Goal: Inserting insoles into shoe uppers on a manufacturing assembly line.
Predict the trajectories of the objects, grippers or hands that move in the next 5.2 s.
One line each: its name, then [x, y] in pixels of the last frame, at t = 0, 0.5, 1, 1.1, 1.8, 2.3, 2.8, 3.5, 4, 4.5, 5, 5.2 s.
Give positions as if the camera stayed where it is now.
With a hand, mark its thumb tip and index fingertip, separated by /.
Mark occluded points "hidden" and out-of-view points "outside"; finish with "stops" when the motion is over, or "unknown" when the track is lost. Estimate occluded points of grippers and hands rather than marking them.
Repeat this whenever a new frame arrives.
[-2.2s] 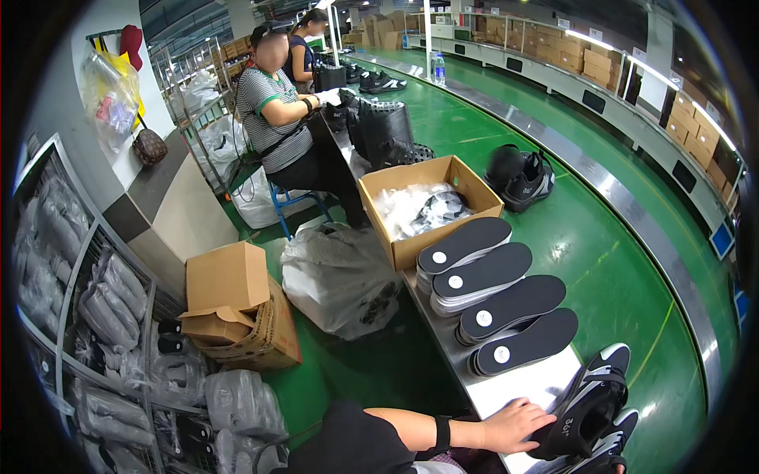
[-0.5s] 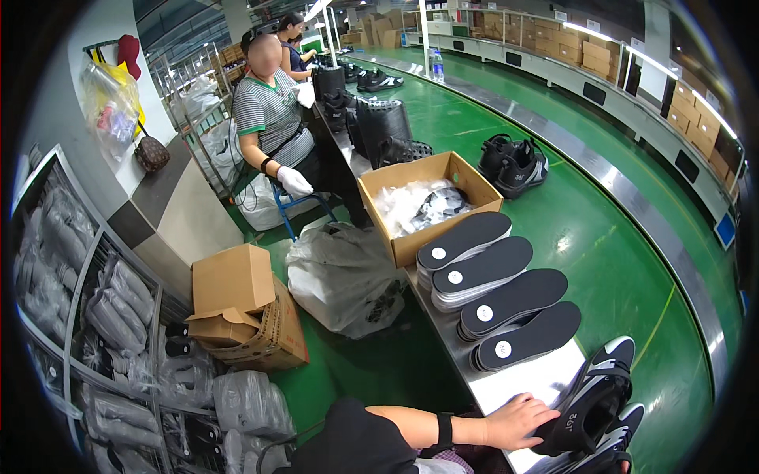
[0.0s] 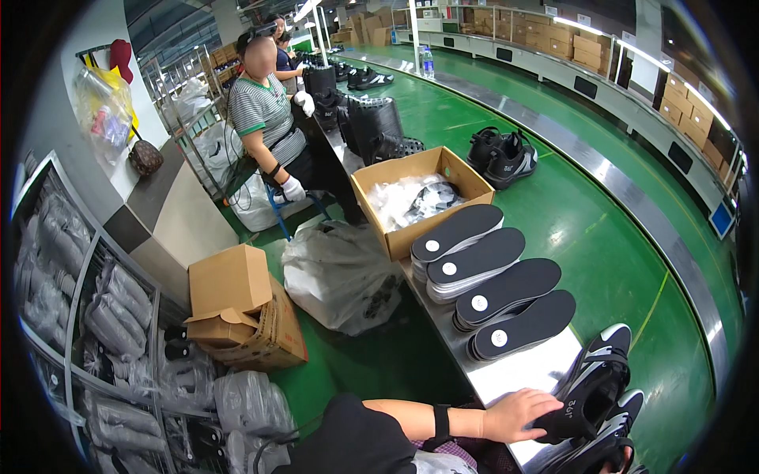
black and silver sneaker: [587, 389] [599, 379] [596, 374] [589, 386] [581, 397] [579, 397] [592, 395] [577, 388] [570, 391] [569, 396] [577, 409] [578, 409]
black and silver sneaker: [605, 436] [608, 434] [601, 445] [604, 445] [610, 437] [607, 440] [604, 442] [603, 446] [611, 430] [613, 427] stops
left hand: [541, 432]/[561, 403] [561, 460]/[600, 424] [569, 444]/[571, 436] [557, 458]/[559, 451] outside/[544, 466] outside/[545, 468] [549, 464]/[563, 454] [607, 427]/[601, 417] [619, 414]/[608, 411] [615, 418]/[605, 414] [620, 427]/[614, 421] [614, 436]/[610, 427]
right hand: [601, 456]/[617, 443] [608, 454]/[621, 442] [613, 452]/[620, 441] [613, 453]/[620, 442] [608, 455]/[620, 442] [611, 455]/[618, 444] outside/[618, 465] outside outside/[570, 467] outside outside/[597, 463] [572, 473]/[605, 449]

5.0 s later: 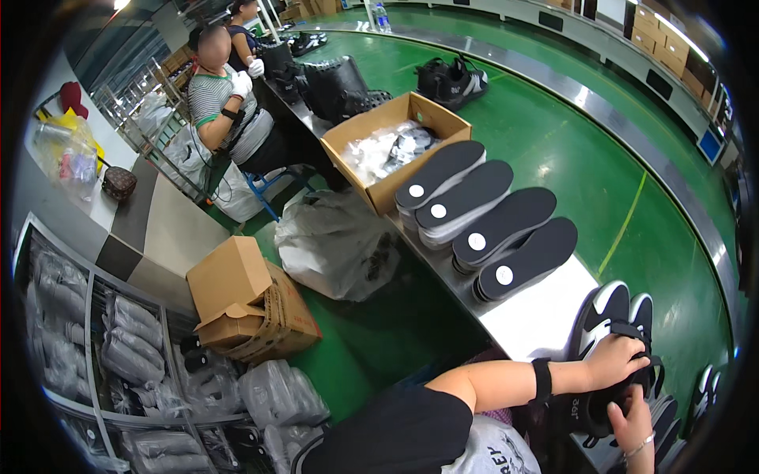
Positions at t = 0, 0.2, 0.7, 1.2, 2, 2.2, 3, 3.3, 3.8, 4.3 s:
black and silver sneaker: [599, 341] [600, 341] [628, 321] [623, 218] stops
black and silver sneaker: [640, 355] [640, 354] [658, 335] [646, 245] stops
left hand: [646, 357]/[639, 352] [640, 368]/[635, 359] [577, 356]/[581, 329] [566, 340]/[564, 329] [567, 340]/[566, 332] [577, 353]/[576, 341] [545, 356]/[548, 342] [531, 352]/[546, 326] [560, 359]/[573, 327] [563, 366]/[575, 332]
right hand: [615, 412]/[627, 397] [604, 410]/[633, 382] [654, 356]/[658, 330] [640, 333]/[644, 313] [579, 415]/[596, 402] [578, 414]/[595, 400] [575, 422]/[592, 408] [581, 436]/[584, 420] unknown

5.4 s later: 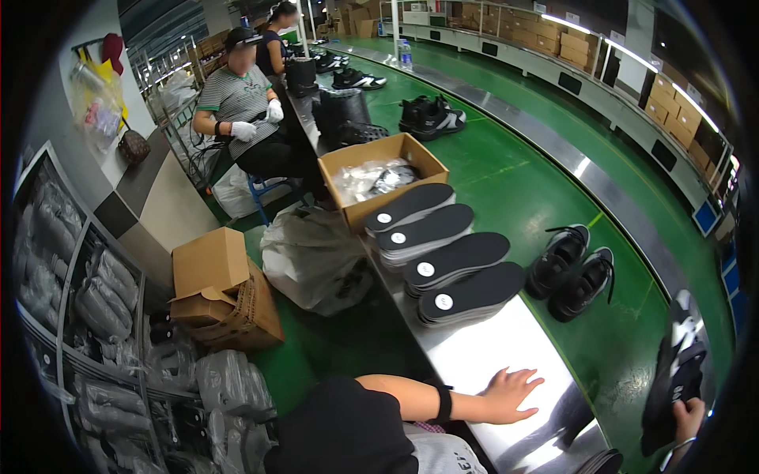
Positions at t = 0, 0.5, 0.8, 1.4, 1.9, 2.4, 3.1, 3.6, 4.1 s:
black and silver sneaker: hidden [578, 382] [576, 377] [542, 360] [533, 337] [533, 337] [533, 337] [560, 349] [563, 375]
black and silver sneaker: hidden [586, 408] [590, 429] [575, 429] [567, 416] [545, 441] [558, 442] [582, 421] [595, 412]
left hand: [543, 417]/[557, 384] [557, 429]/[571, 375] [556, 391]/[572, 348] [518, 399]/[533, 375] [534, 446]/[578, 411] [570, 427]/[575, 416] [588, 415]/[593, 407] [514, 369]/[526, 340] [516, 411]/[535, 381]

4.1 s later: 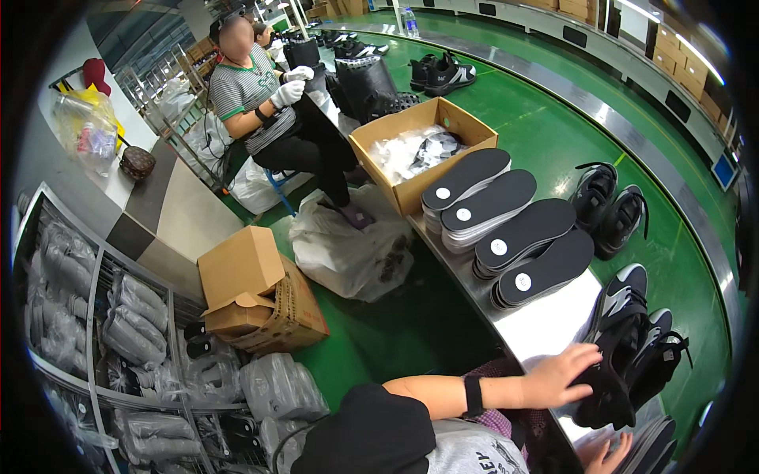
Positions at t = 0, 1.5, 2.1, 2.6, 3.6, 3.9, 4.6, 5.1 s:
black and silver sneaker: [613, 341] [564, 290] [631, 327] [631, 327] [631, 327] [631, 327] [631, 327] hidden
stack of black insoles: [640, 464] [640, 464] [645, 460] [675, 436] [631, 133] [542, 89] [552, 120] [241, 151]
stack of black insoles: hidden hidden outside [641, 470] [712, 343] [700, 307] [716, 298] [651, 233]
left hand: [584, 389]/[596, 355] [510, 353]/[529, 319] [612, 462]/[600, 447] [621, 458]/[637, 430] [632, 249]/[634, 234] [559, 236]/[574, 226] [568, 280]/[564, 243] [362, 227]/[427, 211]
right hand: [604, 441]/[624, 430] [577, 456]/[590, 445] outside outside [685, 400]/[676, 381] [680, 374]/[670, 356] [699, 352]/[687, 347] [611, 303]/[590, 295]

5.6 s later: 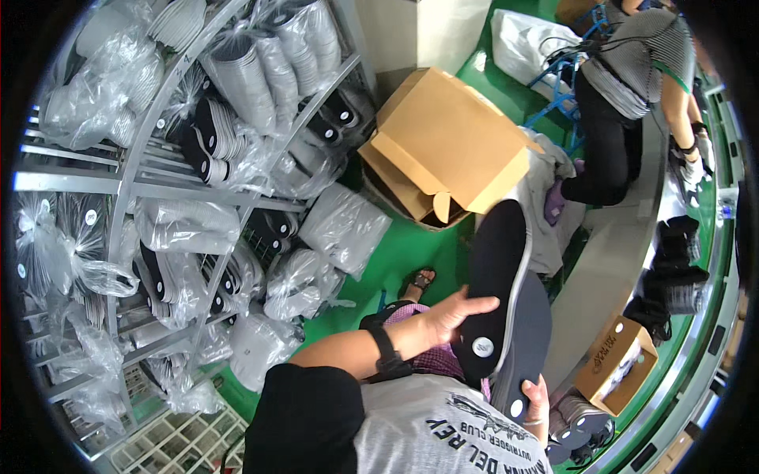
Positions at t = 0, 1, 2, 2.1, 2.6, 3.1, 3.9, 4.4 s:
stack of black insoles: [496, 290] [295, 176] [293, 170] stops
stack of black insoles: [525, 346] [387, 271] [367, 232] [361, 227] [301, 155] [309, 150] stops
left hand: [495, 304]/[505, 288] [291, 179]/[289, 181] [367, 257]/[370, 251] [364, 248]/[366, 246] [296, 151]/[297, 156] [348, 209]/[329, 196] [351, 226]/[347, 229] [325, 133]/[333, 141]
right hand: [529, 383]/[524, 360] [411, 314]/[404, 301] [371, 281]/[383, 259] [373, 284]/[383, 264] [408, 362]/[417, 349] [417, 357]/[426, 345] [432, 349]/[440, 339] [413, 354]/[423, 347]

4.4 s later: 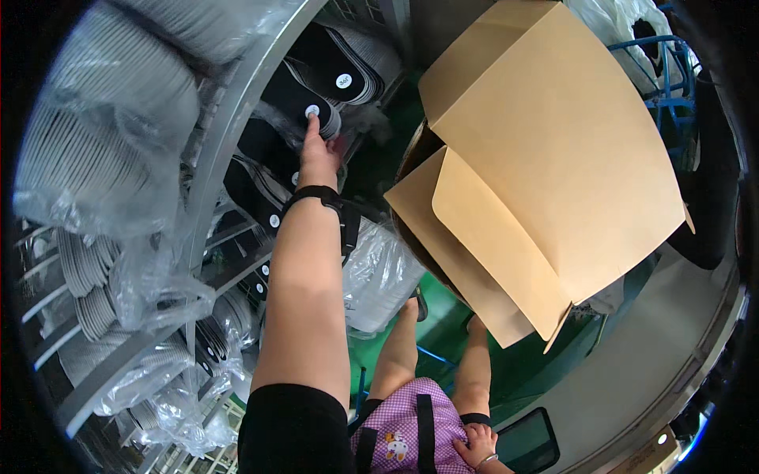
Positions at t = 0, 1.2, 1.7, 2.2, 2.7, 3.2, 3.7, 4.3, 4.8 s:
small stack of black insoles: [296, 100] [385, 342] [387, 337] [316, 268] [253, 198] stops
small stack of black insoles: [331, 64] [331, 64] [331, 64] [331, 64] [331, 64] [331, 64] [302, 84] [273, 170] [273, 170]
left hand: [308, 113]/[326, 123] [352, 350]/[358, 325] [358, 336]/[359, 305] [300, 278]/[297, 257] [233, 199]/[224, 203] [301, 105]/[293, 114] [304, 115]/[300, 117] [303, 203]/[288, 202] [330, 352]/[326, 353]
right hand: [452, 443]/[463, 429] [415, 414]/[416, 378] [419, 407]/[423, 371] [427, 404]/[436, 370] [442, 440]/[447, 424] [440, 438]/[445, 425] [441, 436]/[445, 422] [467, 434]/[471, 418] [497, 419]/[496, 406]

